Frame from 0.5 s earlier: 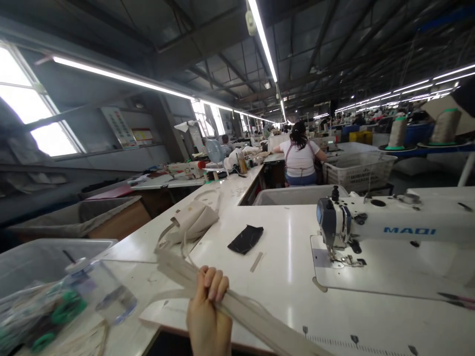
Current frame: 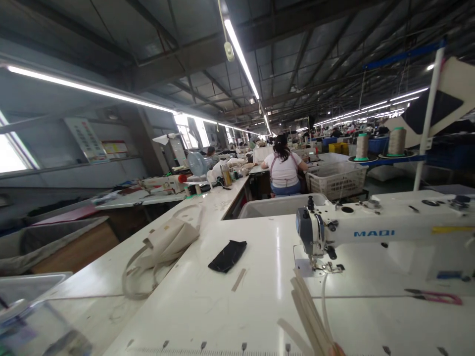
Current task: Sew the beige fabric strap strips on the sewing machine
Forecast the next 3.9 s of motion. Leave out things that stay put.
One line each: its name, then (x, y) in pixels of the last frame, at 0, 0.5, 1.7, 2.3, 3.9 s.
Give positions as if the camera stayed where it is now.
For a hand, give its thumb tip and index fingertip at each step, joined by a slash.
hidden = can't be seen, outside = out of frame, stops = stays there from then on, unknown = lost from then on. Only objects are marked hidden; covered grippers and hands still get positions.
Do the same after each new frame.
bundle of beige fabric strips: (268, 342) (331, 349) (361, 337) (363, 341) (367, 342)
single beige strap strip: hidden hidden hidden (330, 287) (321, 325)

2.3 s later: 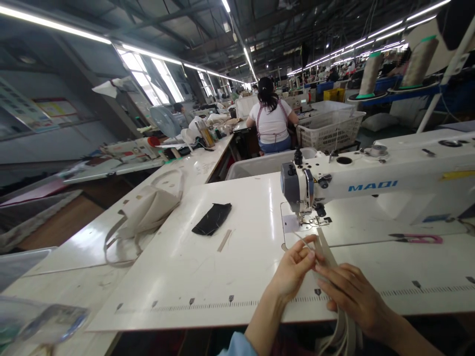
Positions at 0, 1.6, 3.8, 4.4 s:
bundle of beige fabric strips: (340, 295) (342, 290) (343, 285) (344, 291)
single beige strap strip: (310, 249) (300, 278) (310, 265) (315, 276)
left hand: (316, 254)/(316, 241) (304, 254)/(304, 238) (295, 256)/(308, 244) (305, 246)/(311, 236)
right hand: (335, 298)/(319, 287) (324, 282)/(319, 278) (319, 299)/(309, 290) (328, 307)/(314, 295)

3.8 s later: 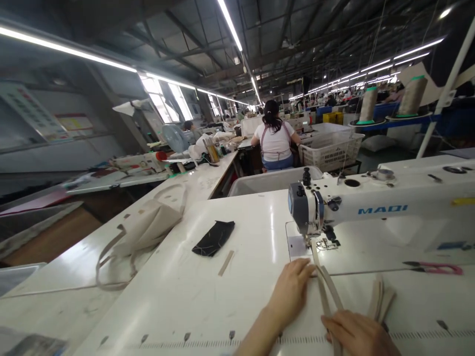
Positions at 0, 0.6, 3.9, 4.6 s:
bundle of beige fabric strips: (364, 321) (366, 329) hidden (381, 320)
single beige strap strip: (324, 295) (330, 308) (338, 311) (331, 309)
left hand: (306, 282)/(320, 269) (316, 272)/(323, 260) (331, 289)/(323, 273) (332, 289)/(323, 272)
right hand: (338, 338)/(324, 325) (349, 350)/(331, 333) unknown

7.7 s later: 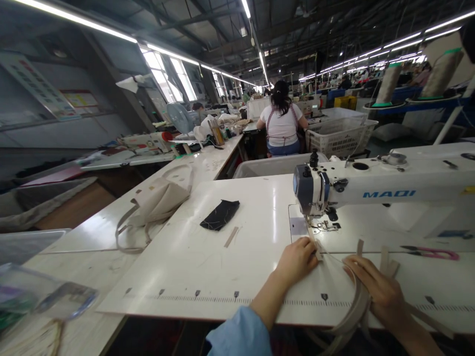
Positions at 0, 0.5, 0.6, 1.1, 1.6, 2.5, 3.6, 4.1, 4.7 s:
bundle of beige fabric strips: (365, 290) (353, 288) (345, 284) (338, 279) (336, 278) (341, 281) hidden hidden (341, 269)
single beige strap strip: (334, 261) (313, 246) (319, 251) (316, 252) (316, 249) (317, 258) (310, 250) stops
left hand: (316, 259)/(317, 255) (314, 246)/(317, 243) (313, 245)/(316, 241) (311, 244)/(315, 237) (310, 245)/(314, 232) (311, 255)/(313, 250) (313, 264)/(309, 252) stops
right hand: (352, 277)/(345, 263) (343, 280)/(330, 262) (338, 278)/(324, 261) (330, 269)/(314, 257) (330, 264)/(314, 252) (321, 276)/(316, 260) unknown

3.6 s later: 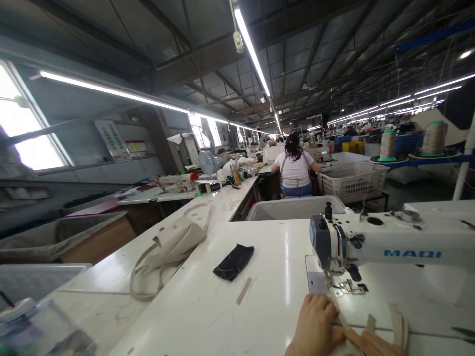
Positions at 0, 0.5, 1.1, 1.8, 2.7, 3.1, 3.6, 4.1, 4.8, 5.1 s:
bundle of beige fabric strips: hidden hidden (385, 351) outside outside outside outside outside outside outside
single beige strap strip: (341, 316) (341, 317) (345, 317) (361, 345) (358, 345) (357, 348) (360, 345) (353, 335) (350, 313) (342, 303)
left hand: (347, 338)/(340, 318) (350, 336)/(338, 319) (349, 334)/(342, 318) (350, 323)/(346, 312) (352, 324)/(346, 313) (348, 319)/(347, 313) (349, 326)/(347, 316) (346, 323)/(346, 311) (350, 315)/(349, 310) (343, 309)/(344, 293)

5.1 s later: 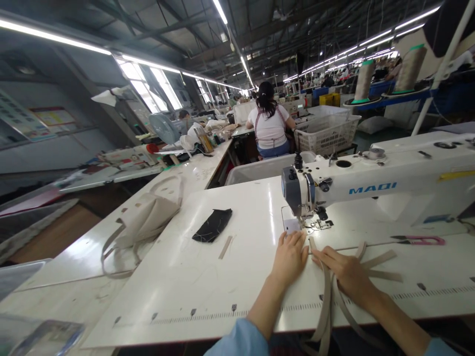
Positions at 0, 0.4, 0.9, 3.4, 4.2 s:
bundle of beige fabric strips: (334, 279) (328, 272) (327, 270) hidden hidden
single beige strap strip: (307, 243) (309, 245) (308, 243) (306, 253) (307, 253)
left hand: (307, 247)/(309, 235) (304, 249)/(310, 238) (304, 248)/(309, 235) (305, 259)/(303, 251) (307, 260)/(305, 253)
right hand: (319, 262)/(309, 250) (312, 253)/(307, 248) (312, 250)/(305, 244) unknown

